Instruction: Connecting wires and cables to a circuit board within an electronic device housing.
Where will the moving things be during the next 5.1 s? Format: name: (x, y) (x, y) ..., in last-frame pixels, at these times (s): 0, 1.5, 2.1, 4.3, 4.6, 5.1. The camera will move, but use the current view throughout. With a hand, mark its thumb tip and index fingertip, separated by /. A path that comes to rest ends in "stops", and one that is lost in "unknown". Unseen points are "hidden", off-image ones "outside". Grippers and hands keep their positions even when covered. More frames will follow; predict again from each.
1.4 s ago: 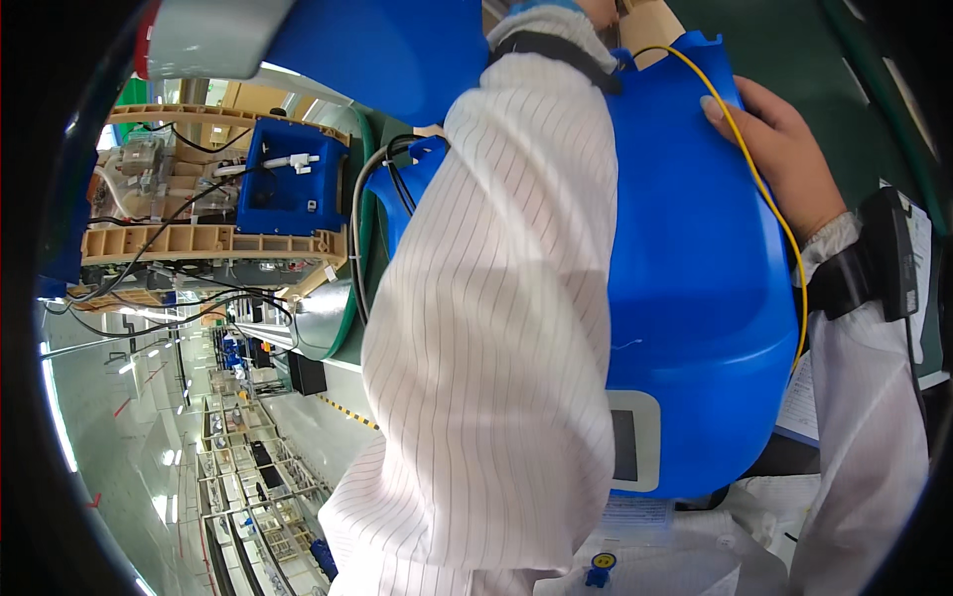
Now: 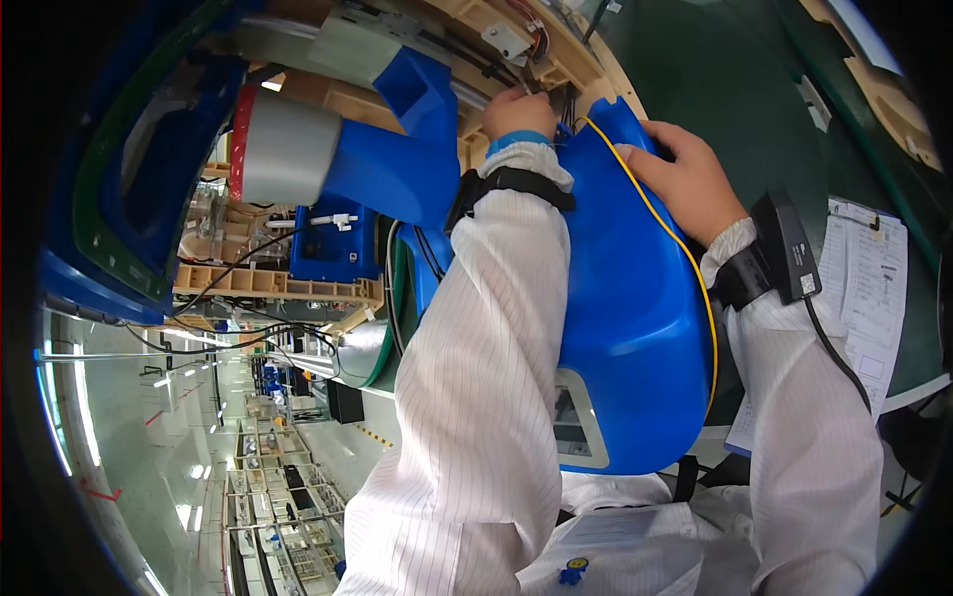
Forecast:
blue plastic cover with display screen: (610, 305) (616, 315) (588, 303) (525, 247) stops
left hand: (535, 94)/(529, 94) (548, 120)/(548, 99) (560, 109)/(568, 104) (513, 194)/(523, 176) (517, 205)/(526, 190) (519, 203)/(527, 191)
right hand: (623, 151)/(632, 135) (638, 160)/(653, 146) (627, 172)/(647, 152) (616, 109)/(622, 101) (623, 111)/(623, 97) (626, 113)/(626, 105)

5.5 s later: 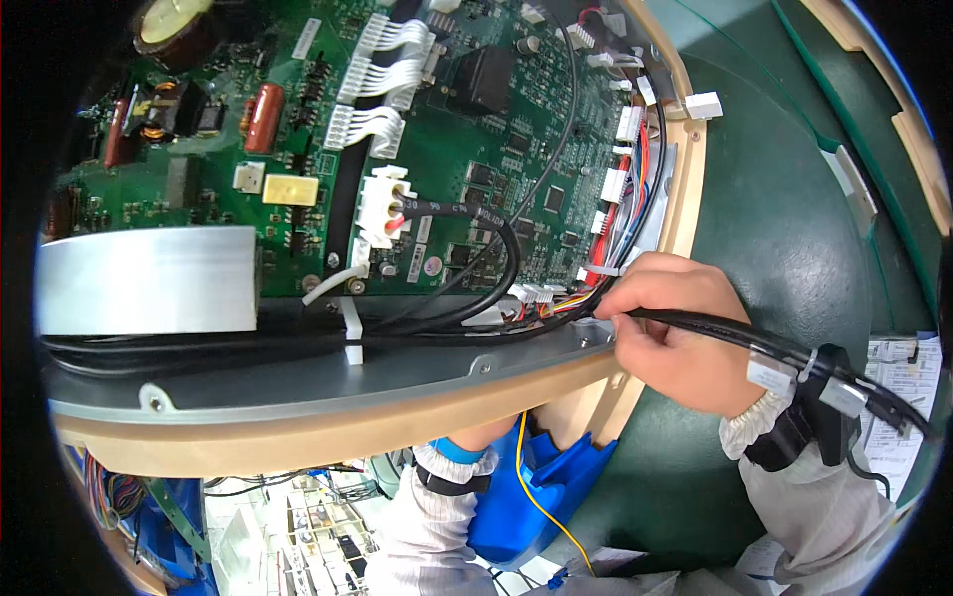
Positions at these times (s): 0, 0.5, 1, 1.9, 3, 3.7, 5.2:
black cable bundle with white labels: (759, 340) (763, 362) (752, 365) (764, 330) (771, 301) (779, 300) (786, 272)
thin wire with small white connector: (608, 329) (621, 329) (615, 333) (626, 336) (625, 333) (628, 330) (624, 362)
left hand: (523, 372)/(527, 359) (524, 353)/(527, 346) (532, 354)/(531, 347) (534, 351)/(535, 343) (539, 347)/(538, 326) (542, 339)/(533, 309) (529, 324)/(525, 293)
right hand: (632, 324)/(627, 312) (639, 326)/(629, 313) (636, 333)/(628, 316) (648, 324)/(624, 308) (655, 320)/(632, 319) (631, 295)/(630, 306) (641, 308)/(627, 277)

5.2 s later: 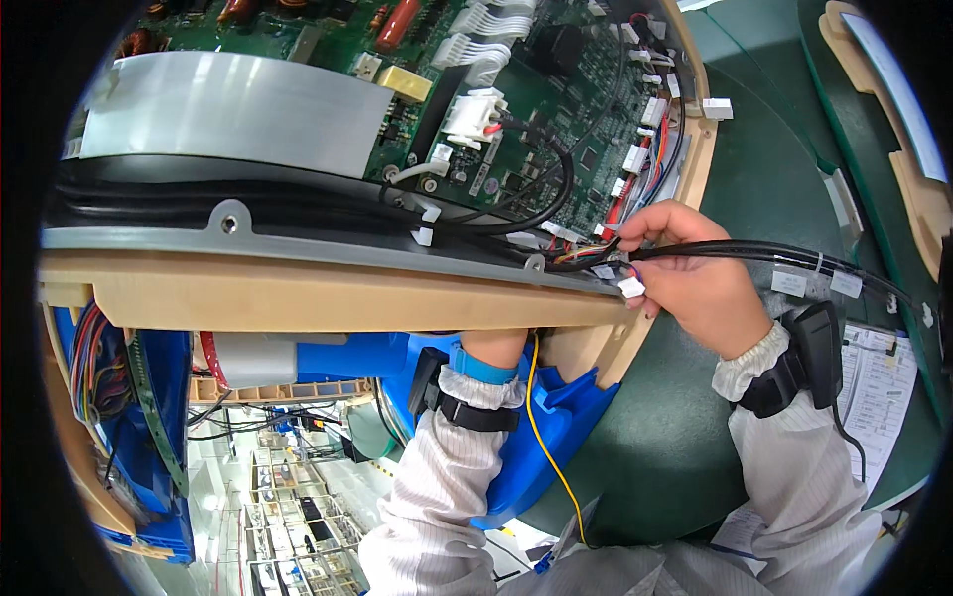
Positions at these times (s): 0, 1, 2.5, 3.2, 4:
yellow wire: (542, 444) (542, 444) (532, 463) (527, 523) (580, 398)
black cable bundle with white labels: (767, 250) (769, 256) hidden (755, 218) (777, 246)
left hand: (525, 280)/(525, 250) (514, 297)/(518, 270) (786, 475)/(797, 435) (474, 424)/(486, 378) (503, 297)/(508, 278)
right hand: (636, 267)/(626, 237) (639, 267)/(629, 255) (665, 234)/(644, 209) (658, 244)/(625, 226) (655, 277)/(637, 275)

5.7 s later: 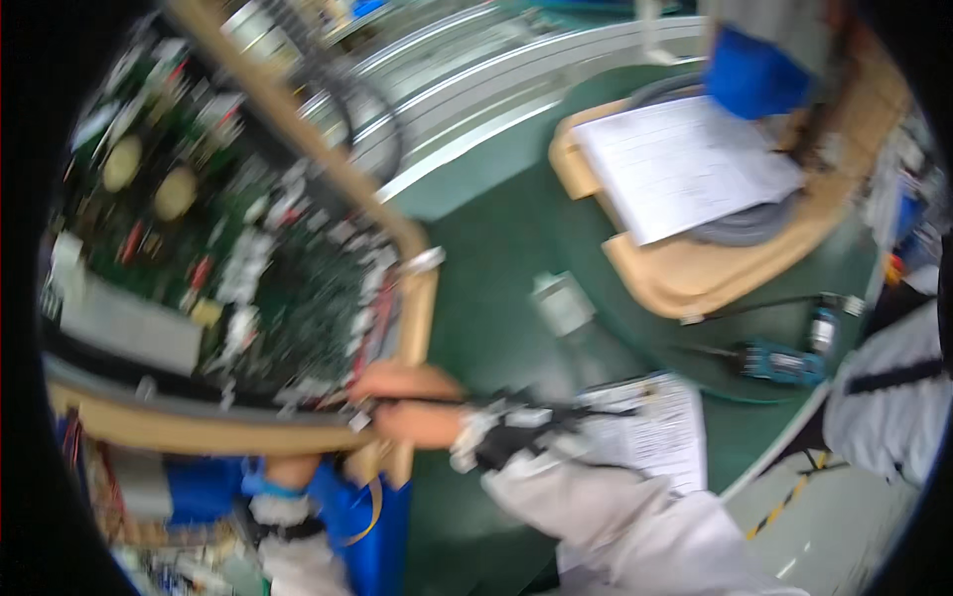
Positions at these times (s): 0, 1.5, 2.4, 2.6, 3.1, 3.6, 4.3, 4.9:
yellow wire: (374, 514) (405, 501) (405, 498) (405, 498) (403, 496) (400, 497) (397, 499) (395, 510)
black cable bundle with white labels: (484, 402) (489, 400) (484, 384) (486, 382) (489, 378) (492, 376) (491, 377) (489, 351)
left hand: (290, 415)/(314, 399) (339, 429)/(339, 406) (340, 429)/(338, 406) (342, 428)/(339, 403) (340, 425)/(340, 405) (336, 431)/(335, 416) (342, 437)/(337, 422) (323, 455)/(318, 437)
right hand: (381, 406)/(358, 396) (396, 411)/(379, 401) (396, 398)/(368, 385) (398, 395)/(370, 384) (396, 395)/(368, 386) (394, 396)/(369, 383) (403, 390)/(373, 381) (396, 376)/(379, 375)

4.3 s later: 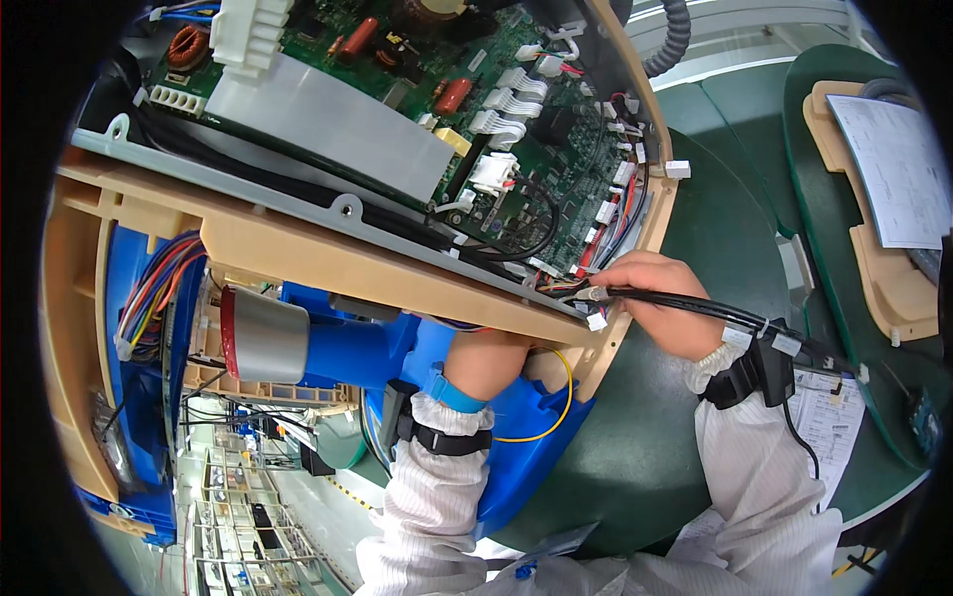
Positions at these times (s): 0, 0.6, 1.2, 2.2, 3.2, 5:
yellow wire: (566, 410) (568, 421) (574, 385) (649, 229) (677, 218) (740, 310)
black cable bundle with white labels: (727, 311) (727, 283) (734, 304) stops
left hand: (533, 327)/(532, 311) (509, 342)/(509, 322) (518, 336)/(523, 329) (545, 347)/(543, 329) (560, 329)/(553, 312) (571, 272)/(571, 264)
right hand: (628, 296)/(602, 277) (620, 279)/(602, 273) (684, 211)/(677, 201) (661, 223)/(642, 218) (735, 199)/(702, 184) (626, 457)/(652, 421)

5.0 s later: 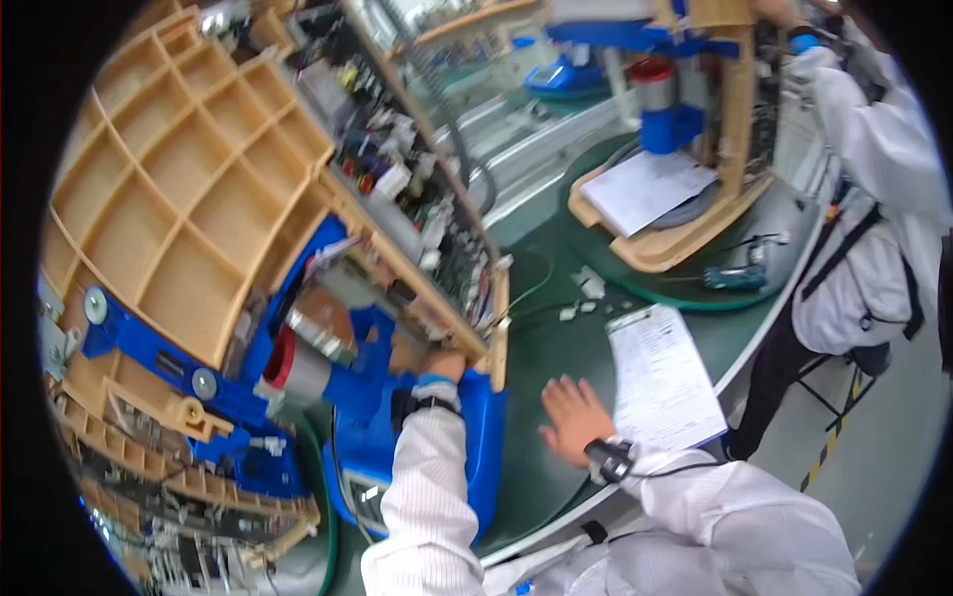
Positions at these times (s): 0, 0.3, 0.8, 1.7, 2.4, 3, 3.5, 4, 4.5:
blue plastic cover with display screen: (390, 444) (390, 444) (390, 444) (390, 444) (390, 444) (390, 444) (387, 500) (374, 488) (361, 480)
left hand: (451, 358)/(449, 357) (447, 345)/(442, 347) (481, 427)/(470, 418) (455, 433)/(456, 451) (497, 437)/(498, 436) (503, 392)/(500, 391) (427, 466)/(424, 481) (422, 461)/(422, 472) (416, 455)/(412, 469)
right hand: (542, 430)/(542, 394) (548, 427)/(547, 394) (569, 359)/(554, 334) (571, 364)/(569, 330) (579, 331)/(568, 307) (547, 290)/(541, 283) (468, 341)/(482, 321) (465, 334)/(475, 318) (460, 332)/(467, 320)

